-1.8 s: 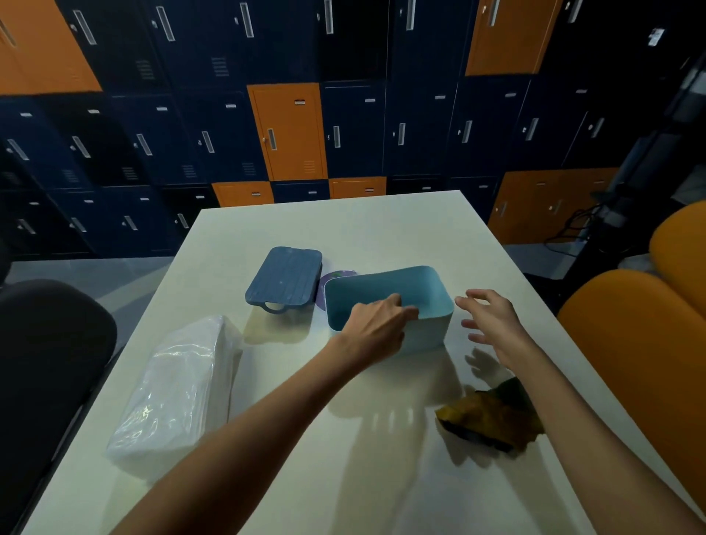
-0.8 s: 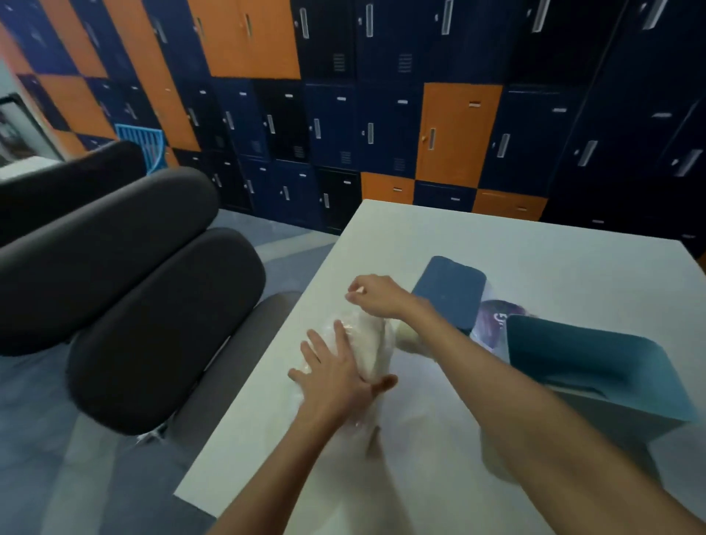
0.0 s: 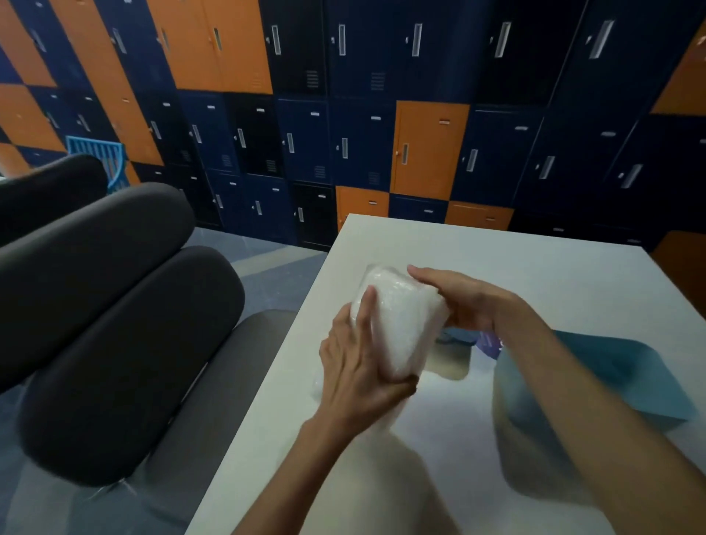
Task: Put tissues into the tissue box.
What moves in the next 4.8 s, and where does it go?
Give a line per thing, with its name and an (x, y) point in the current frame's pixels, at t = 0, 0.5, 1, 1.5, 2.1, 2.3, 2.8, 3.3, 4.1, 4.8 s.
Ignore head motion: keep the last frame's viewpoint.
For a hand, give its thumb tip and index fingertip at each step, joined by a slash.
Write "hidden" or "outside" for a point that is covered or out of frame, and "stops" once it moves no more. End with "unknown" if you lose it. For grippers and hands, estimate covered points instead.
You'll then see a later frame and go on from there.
clear plastic pack of tissues: (388, 336) (431, 350) (429, 353) (426, 362) (418, 359) (419, 354) (363, 375) (331, 400) (321, 388) (316, 394)
stack of white tissues: hidden hidden hidden hidden hidden hidden hidden (362, 366) (375, 354) (376, 359)
left hand: (422, 376)/(369, 286) (451, 413)/(393, 323) (372, 389)/(377, 374) (464, 404)/(395, 279) (447, 405)/(383, 309) (442, 415)/(393, 330) (359, 408)/(349, 324) (339, 426)/(339, 336) (345, 416)/(347, 315) (345, 416)/(346, 318)
right hand: (406, 266)/(402, 292) (429, 267)/(442, 267) (356, 353)/(336, 347) (381, 481)/(358, 488) (431, 395)/(426, 351) (423, 409)/(423, 362) (431, 446)/(415, 415) (388, 356)/(391, 351) (403, 343)/(412, 344) (395, 359)/(406, 363)

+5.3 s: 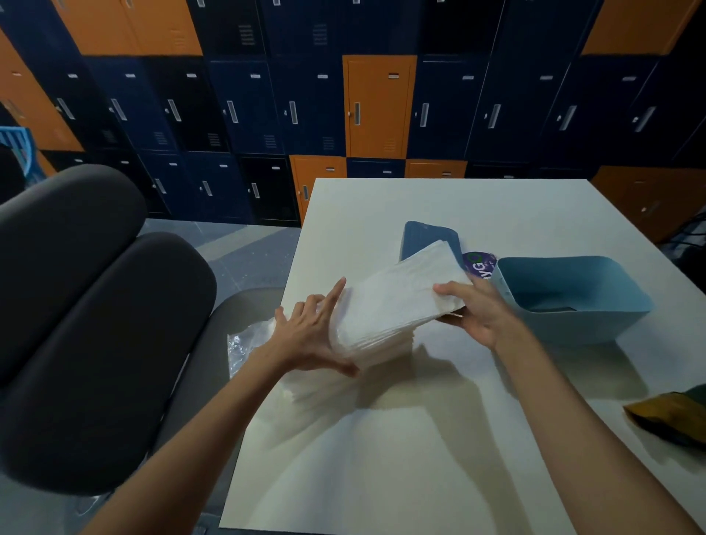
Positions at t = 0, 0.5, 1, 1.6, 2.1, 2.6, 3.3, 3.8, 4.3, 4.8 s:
stack of white tissues: (397, 298) (503, 313) (518, 362) (502, 359) (505, 363) (508, 377) (520, 363) (585, 301) (573, 295) (569, 299)
left hand: (361, 373)/(342, 278) (447, 308)/(447, 302) (484, 345)/(468, 324) (472, 353)/(447, 327) (444, 311)/(438, 342) (449, 330)/(447, 354) (467, 358)/(464, 345) (505, 304)/(503, 299) (515, 280)/(512, 278) (523, 288)/(518, 290)
right hand: (434, 290)/(434, 275) (554, 321)/(551, 290) (552, 384)/(558, 362) (550, 362)/(552, 338) (553, 370)/(554, 345) (568, 394)/(547, 373) (569, 384)/(560, 356) (652, 312)/(646, 297) (615, 287)/(623, 287) (621, 300)/(610, 292)

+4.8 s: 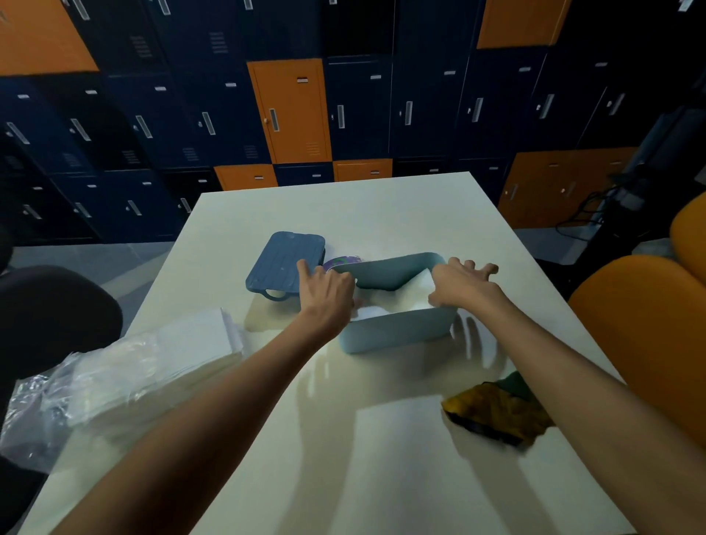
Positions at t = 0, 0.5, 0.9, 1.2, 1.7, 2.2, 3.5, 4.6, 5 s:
stack of white tissues: hidden hidden hidden hidden hidden (191, 343) (203, 333) (222, 325) (229, 305)
left hand: (354, 294)/(339, 298) (352, 292)/(358, 298) (361, 291)/(358, 297) (273, 274)/(274, 265) (183, 386)/(162, 311) (187, 389)/(169, 314) (185, 392)/(168, 313) (199, 388)/(177, 304) (187, 320)/(192, 255)
right hand: (447, 295)/(443, 287) (432, 280)/(428, 284) (424, 281)/(421, 285) (331, 248)/(326, 252) (218, 336)/(236, 346) (207, 332)/(222, 327) (215, 328)/(230, 312) (232, 321)/(245, 308) (248, 300)/(250, 270)

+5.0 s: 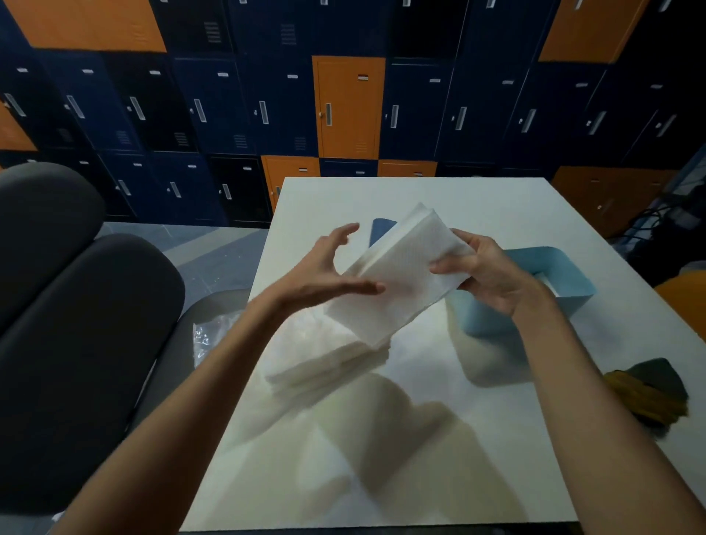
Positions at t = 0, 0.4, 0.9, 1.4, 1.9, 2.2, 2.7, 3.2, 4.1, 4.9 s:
stack of white tissues: (399, 276) (475, 293) (492, 316) (500, 339) (500, 343) (494, 342) (508, 334) (545, 263) (539, 282) (525, 286)
left hand: (384, 283)/(359, 226) (449, 284)/(446, 276) (483, 344)/(461, 301) (466, 326)/(464, 270) (442, 346)/(445, 325) (448, 353)/(445, 338) (456, 339)/(455, 324) (507, 270)/(490, 272) (482, 266)/(485, 268) (488, 263)/(489, 254)
right hand: (426, 271)/(419, 245) (515, 263)/(484, 247) (470, 355)/(478, 320) (518, 357)/(508, 340) (544, 354)/(547, 337) (529, 363)/(540, 336) (552, 347)/(551, 329) (586, 250)/(588, 265) (561, 257)/(554, 254) (537, 264)/(530, 262)

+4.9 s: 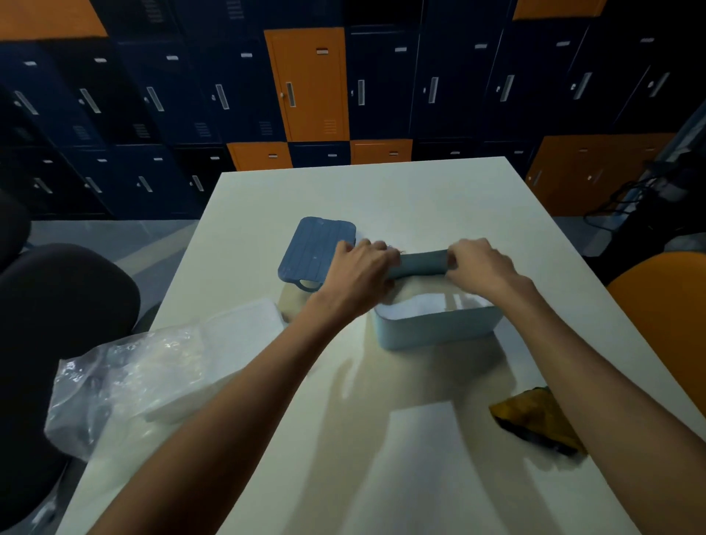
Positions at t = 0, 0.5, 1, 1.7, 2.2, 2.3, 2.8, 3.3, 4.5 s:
clear plastic pack of tissues: (168, 370) (168, 370) (162, 377) (154, 381) (160, 382) (160, 381) (178, 379) stops
stack of white tissues: hidden hidden (245, 338) (237, 325) (248, 320) (253, 314) (278, 290) (368, 374) (377, 400)
left hand: (393, 273)/(398, 261) (244, 330)/(229, 288) (245, 384)/(223, 309) (235, 385)/(212, 301) (244, 383)/(212, 301) (241, 385)/(211, 301) (246, 326)/(253, 279) (318, 382)/(321, 362) (314, 351)/(320, 357)
right hand: (458, 268)/(453, 264) (300, 286)/(291, 287) (271, 339)/(278, 340) (261, 309)/(266, 304) (261, 317)/(266, 298) (272, 307)/(271, 290) (306, 289)/(308, 265) (410, 390)/(420, 350) (401, 414)/(416, 380)

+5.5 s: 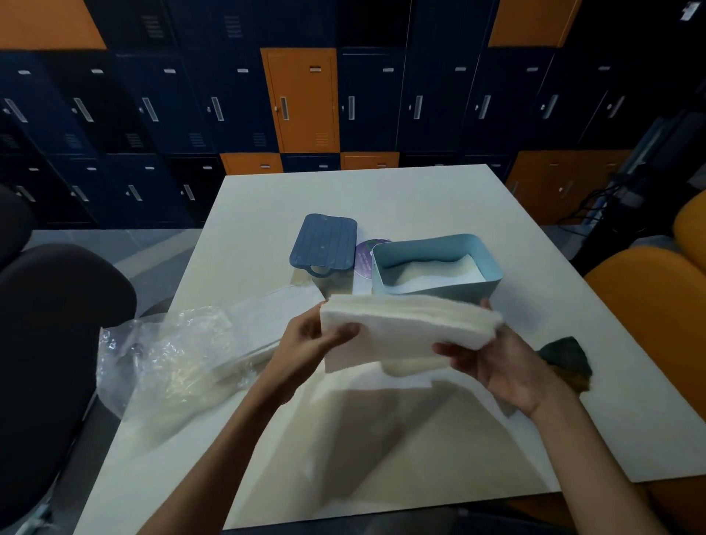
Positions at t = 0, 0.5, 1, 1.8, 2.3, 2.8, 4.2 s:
stack of white tissues: (406, 331) (394, 327) (393, 346) (445, 261) (446, 268) (440, 271) (425, 272)
left hand: (356, 326)/(357, 314) (350, 325)/(343, 308) (346, 369)/(345, 328) (404, 262)/(391, 256) (396, 252)/(391, 238) (395, 268)/(398, 268) (284, 349)/(255, 295)
right hand: (479, 299)/(442, 306) (427, 353)/(436, 322) (436, 362)/(439, 336) (479, 244)/(489, 248) (468, 251)/(482, 246) (476, 257)/(468, 257) (312, 312)/(322, 312)

